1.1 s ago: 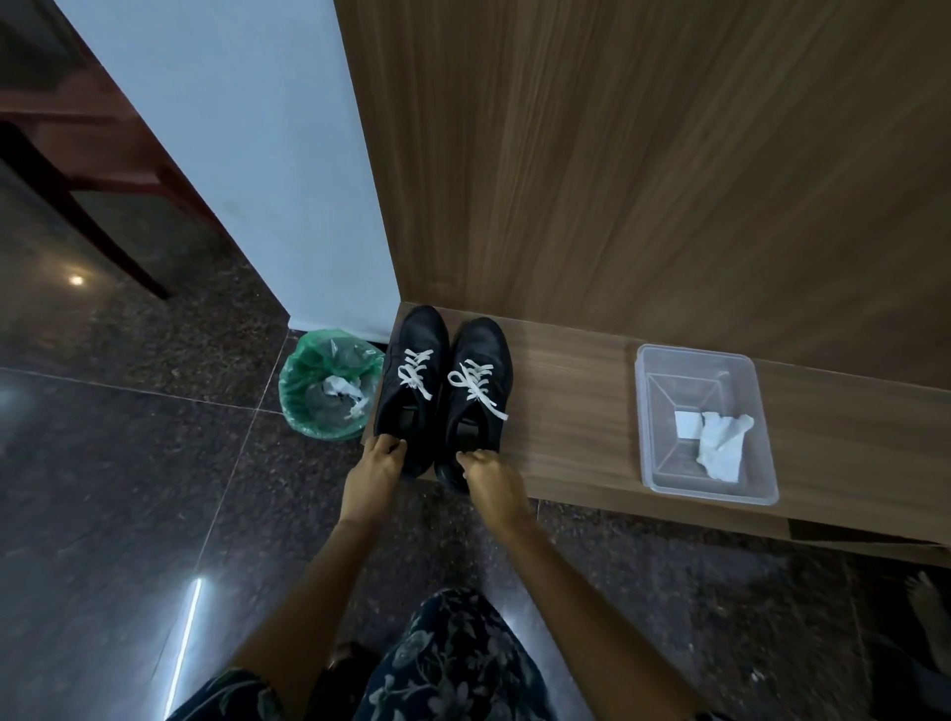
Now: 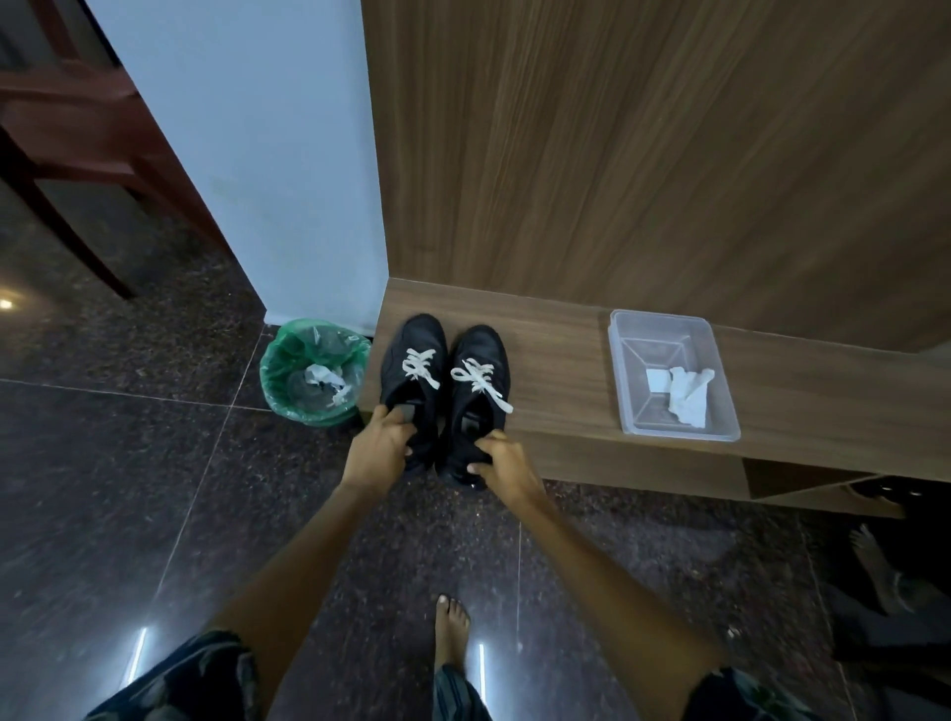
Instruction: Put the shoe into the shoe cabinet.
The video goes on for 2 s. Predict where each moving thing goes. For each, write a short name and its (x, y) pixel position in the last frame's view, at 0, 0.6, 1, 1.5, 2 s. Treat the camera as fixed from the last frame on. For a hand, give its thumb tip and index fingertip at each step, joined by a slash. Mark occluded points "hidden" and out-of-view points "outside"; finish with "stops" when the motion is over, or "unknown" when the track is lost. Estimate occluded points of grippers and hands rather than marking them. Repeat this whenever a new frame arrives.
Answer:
black shoe with white laces: (413, 387) (433, 561) (450, 466) (453, 426) (455, 433)
black shoe with white laces: (477, 398) (498, 569) (495, 471) (497, 431) (489, 440)
left hand: (398, 442)/(405, 432) (428, 679)/(435, 646) (444, 517)/(453, 504) (450, 455)/(454, 447) (452, 440)/(457, 425)
right hand: (471, 467)/(475, 446) (500, 640)/(496, 630) (495, 516)/(492, 506) (494, 453)/(497, 444) (488, 453)/(488, 441)

